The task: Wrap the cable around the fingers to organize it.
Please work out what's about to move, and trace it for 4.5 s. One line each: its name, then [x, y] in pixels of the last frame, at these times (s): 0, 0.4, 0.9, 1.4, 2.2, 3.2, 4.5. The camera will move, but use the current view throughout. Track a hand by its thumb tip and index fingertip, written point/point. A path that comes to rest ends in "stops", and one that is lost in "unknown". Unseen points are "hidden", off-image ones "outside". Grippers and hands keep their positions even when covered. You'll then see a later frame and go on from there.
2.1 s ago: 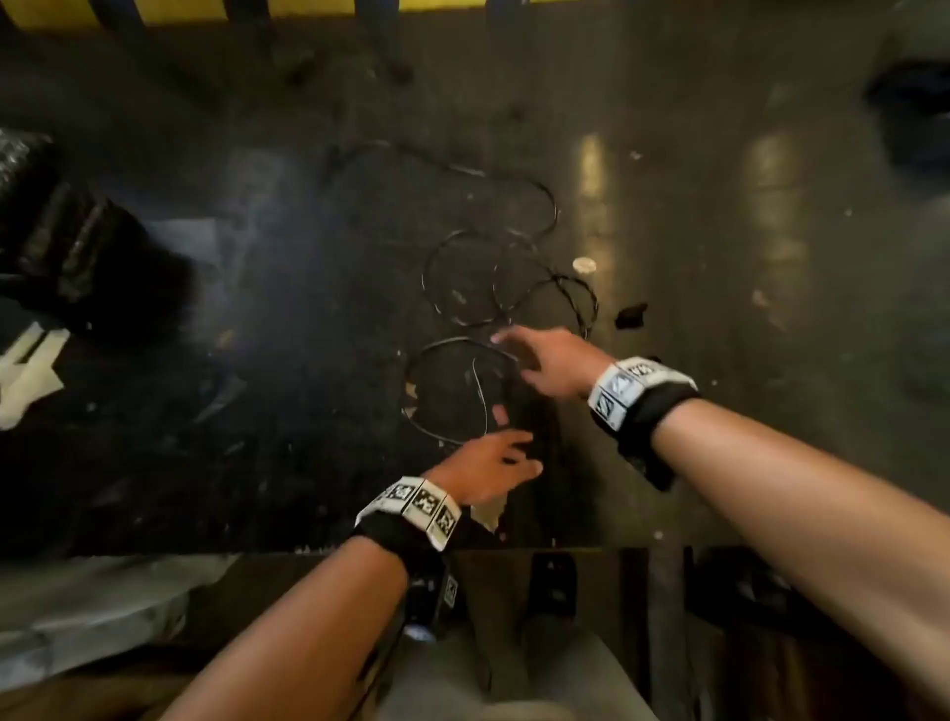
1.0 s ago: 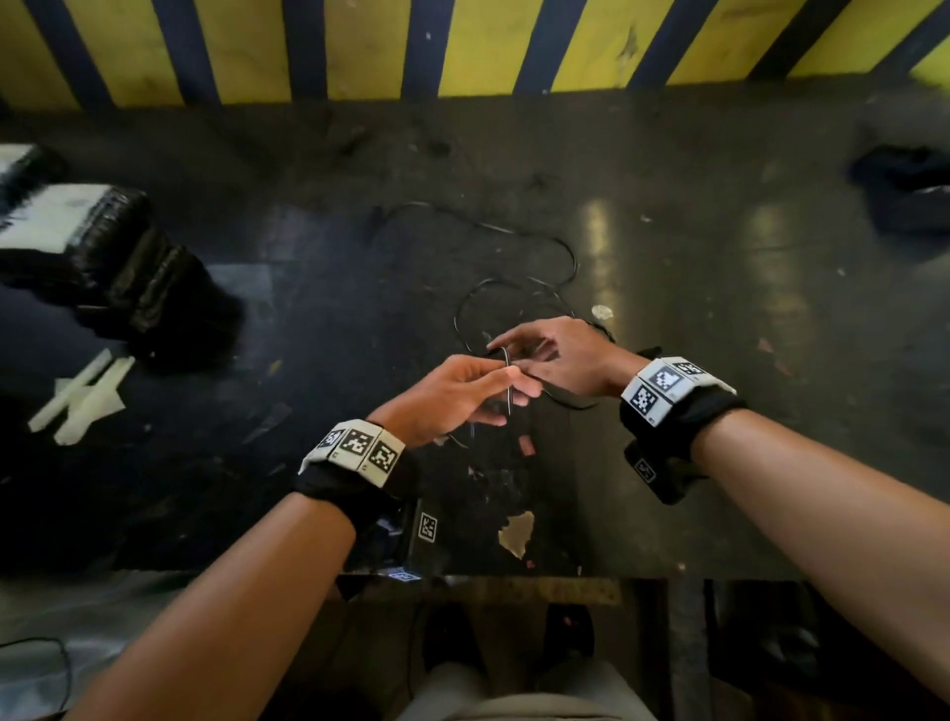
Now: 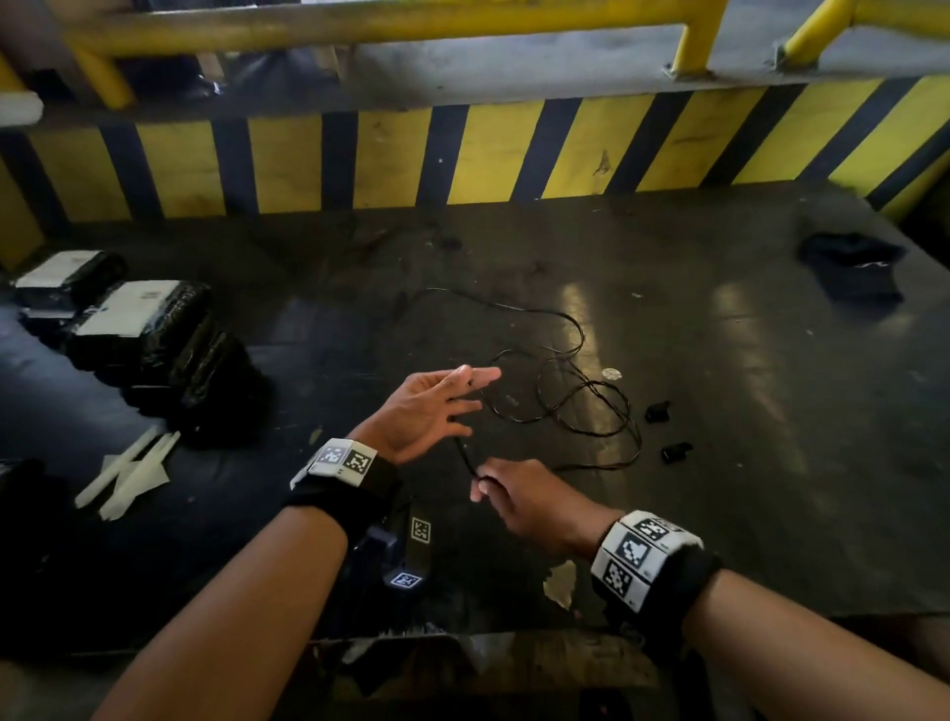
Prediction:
thin black cable: [557, 389] [518, 408] [488, 405] [500, 406] [548, 396] [525, 410] [484, 408]
left hand: [466, 374]/[495, 373] [481, 418]/[501, 423] [461, 406]/[498, 415] [460, 414]/[492, 434] [465, 385]/[495, 380] [477, 402]/[505, 412] [460, 376]/[487, 389]
right hand: [478, 483]/[470, 504] [499, 378]/[496, 385] [467, 346]/[470, 352] [474, 363]/[477, 372] [472, 491]/[459, 501] [482, 339]/[483, 340] [489, 355]/[489, 361]

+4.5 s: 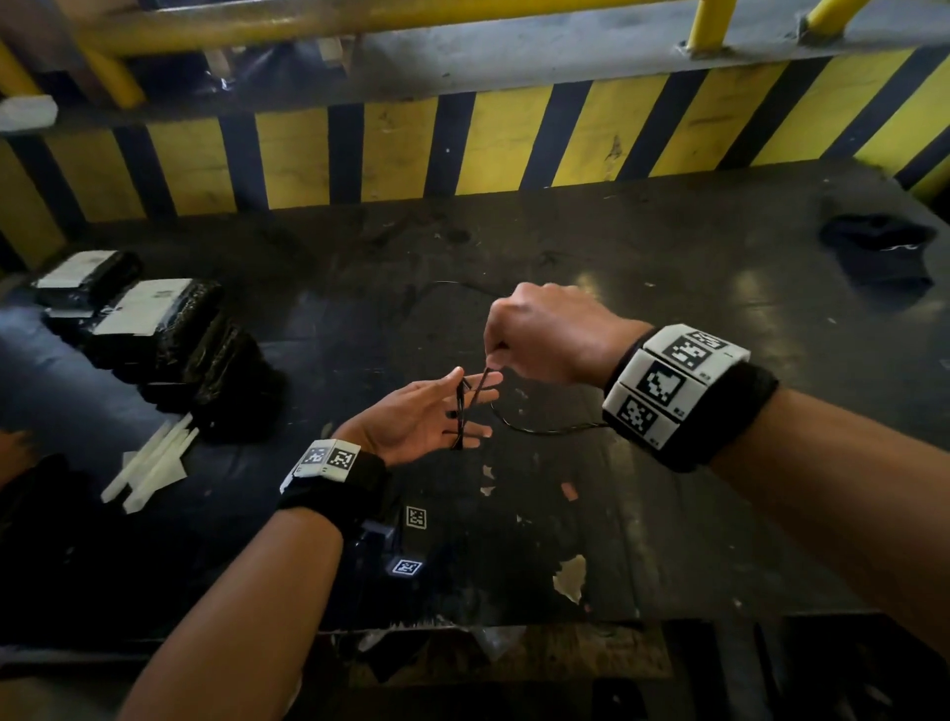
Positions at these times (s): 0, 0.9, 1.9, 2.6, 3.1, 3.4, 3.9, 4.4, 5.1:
thin black cable: [490, 404] [441, 366] [460, 413] [446, 416] [435, 364] [438, 392] [448, 407] [429, 421] [411, 399]
left hand: [465, 373]/[494, 384] [441, 323]/[472, 317] [464, 397]/[491, 396] [449, 396]/[488, 392] [426, 306]/[467, 308] [440, 351]/[471, 358] [457, 392]/[485, 399] [429, 402]/[468, 399] [417, 359]/[444, 358]
right hand: [493, 352]/[494, 358] [454, 436]/[443, 449] [474, 355]/[479, 357] [470, 360]/[466, 359] [449, 445]/[439, 455] [462, 425]/[471, 447] [457, 326]/[452, 341] [468, 342]/[446, 349] [444, 441]/[437, 460]

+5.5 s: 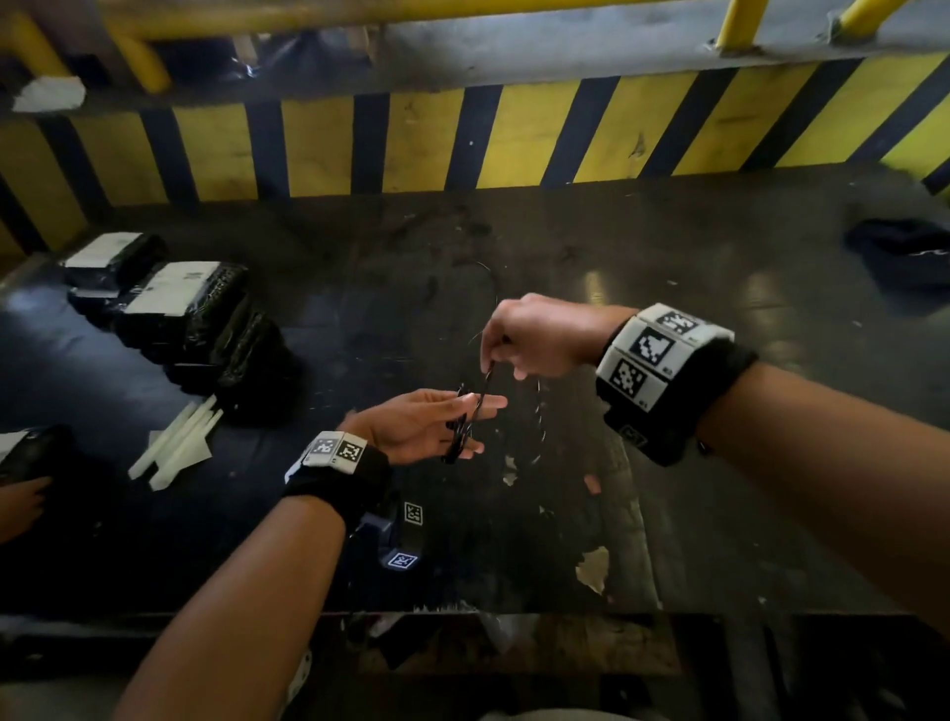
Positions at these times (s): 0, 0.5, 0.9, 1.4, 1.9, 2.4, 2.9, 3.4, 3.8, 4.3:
thin black cable: [463, 424] [458, 439] [453, 442] [469, 419] [454, 416] [472, 436] [446, 404] [418, 372] [440, 429] [456, 415]
left hand: [479, 397]/[497, 405] [469, 411]/[502, 426] [458, 408]/[497, 428] [472, 376]/[521, 382] [458, 366]/[490, 369] [473, 383]/[516, 412] [444, 359]/[500, 370] [409, 319]/[458, 325] [445, 382]/[476, 398] [456, 369]/[505, 387]
right hand: [507, 345]/[491, 368] [455, 334]/[446, 332] [455, 342]/[446, 338] [490, 422]/[477, 429] [476, 456]/[495, 479] [486, 336]/[486, 340] [487, 369]/[477, 374] [459, 447]/[445, 451] [481, 378]/[480, 382] [457, 310]/[462, 311]

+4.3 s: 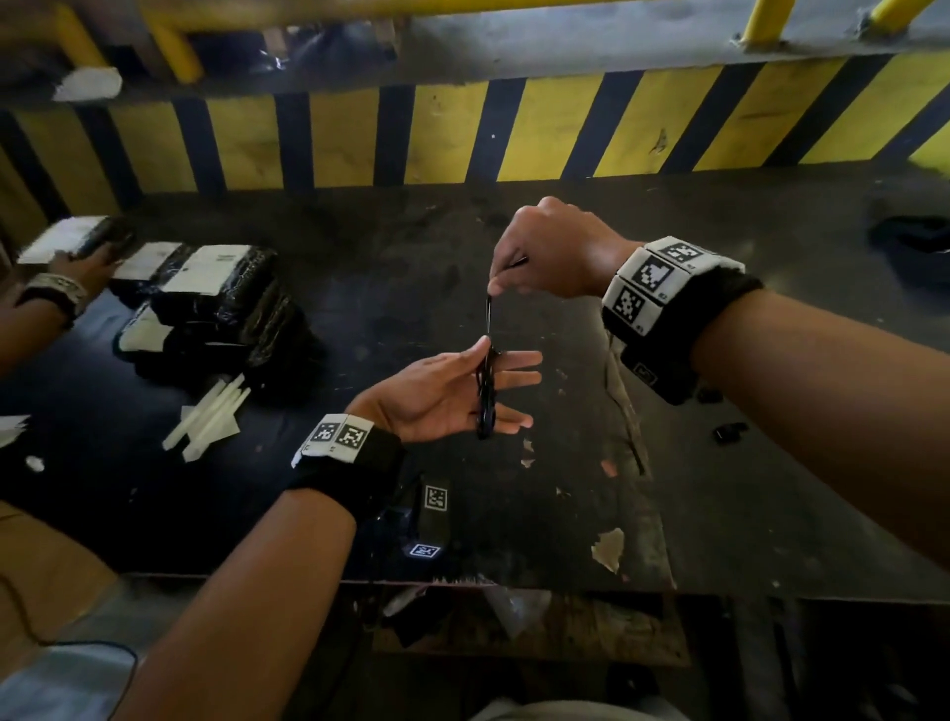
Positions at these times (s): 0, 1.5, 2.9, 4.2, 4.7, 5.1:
thin black cable: [485, 387] [542, 397] [507, 360] [520, 417] [531, 423] [512, 402]
left hand: [487, 341]/[532, 361] [547, 354]/[582, 377] [516, 318]/[547, 337] [533, 375]/[568, 397] [531, 374]/[575, 396] [516, 346]/[571, 371]
right hand: [489, 285]/[492, 287] [567, 280]/[556, 285] [534, 404]/[535, 417] [549, 329]/[541, 327] [548, 347]/[542, 345] [546, 391]/[537, 398]

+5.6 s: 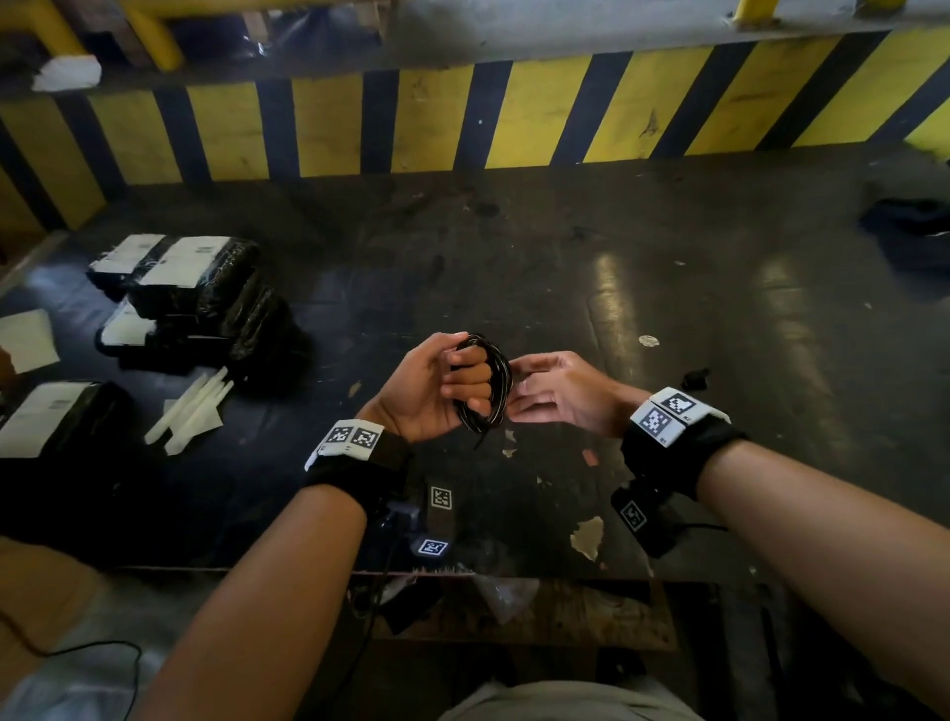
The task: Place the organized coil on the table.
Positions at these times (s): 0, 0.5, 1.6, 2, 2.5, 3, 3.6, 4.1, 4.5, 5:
thin black cable: [484, 385] [502, 393] [505, 401] [519, 410] [559, 422] [634, 408] [642, 399] [633, 401] [622, 401] [615, 402]
left hand: [475, 343]/[460, 365] [486, 355]/[504, 384] [494, 357]/[496, 382] [501, 367]/[509, 391] [557, 383]/[561, 410] [634, 374]/[632, 396] [650, 372]/[650, 391] [640, 372]/[641, 389] [626, 370]/[627, 385] [620, 368]/[621, 382]
right hand: [516, 391]/[497, 377] [519, 388]/[532, 398] [533, 378]/[525, 385] [535, 407]/[537, 394] [575, 414]/[584, 388] [683, 397]/[671, 391] [676, 389]/[669, 387] [665, 386]/[648, 386] [654, 391]/[645, 388] [645, 403]/[632, 399]

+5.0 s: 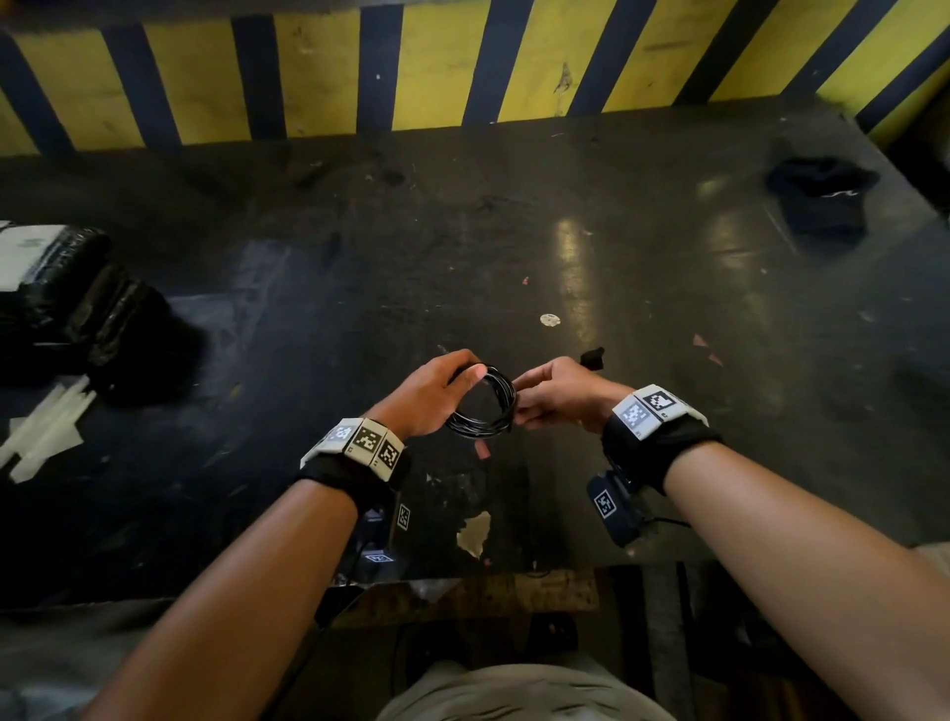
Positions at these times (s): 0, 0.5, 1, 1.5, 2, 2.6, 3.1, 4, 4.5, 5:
thin black cable: [481, 401] [488, 399] [523, 416] [556, 414] [558, 414] [545, 416] [514, 418] [451, 433] [443, 394] [430, 393]
small black velcro strap: hidden hidden hidden hidden [605, 402] [578, 400] [561, 393] [503, 419] [466, 393] [442, 390]
left hand: [482, 366]/[486, 380] [482, 368]/[484, 380] [517, 381]/[524, 405] [548, 381]/[562, 389] [549, 379]/[562, 389] [534, 381]/[548, 389] [501, 385]/[515, 391] [444, 400]/[458, 405] [437, 358]/[453, 365] [427, 357]/[440, 364]
right hand: [513, 401]/[503, 395] [500, 406]/[507, 396] [541, 417]/[549, 398] [585, 374]/[594, 387] [631, 411]/[625, 395] [579, 404]/[577, 404] [562, 402]/[549, 393] [496, 430]/[488, 425] [473, 381]/[477, 380] [465, 347]/[454, 378]

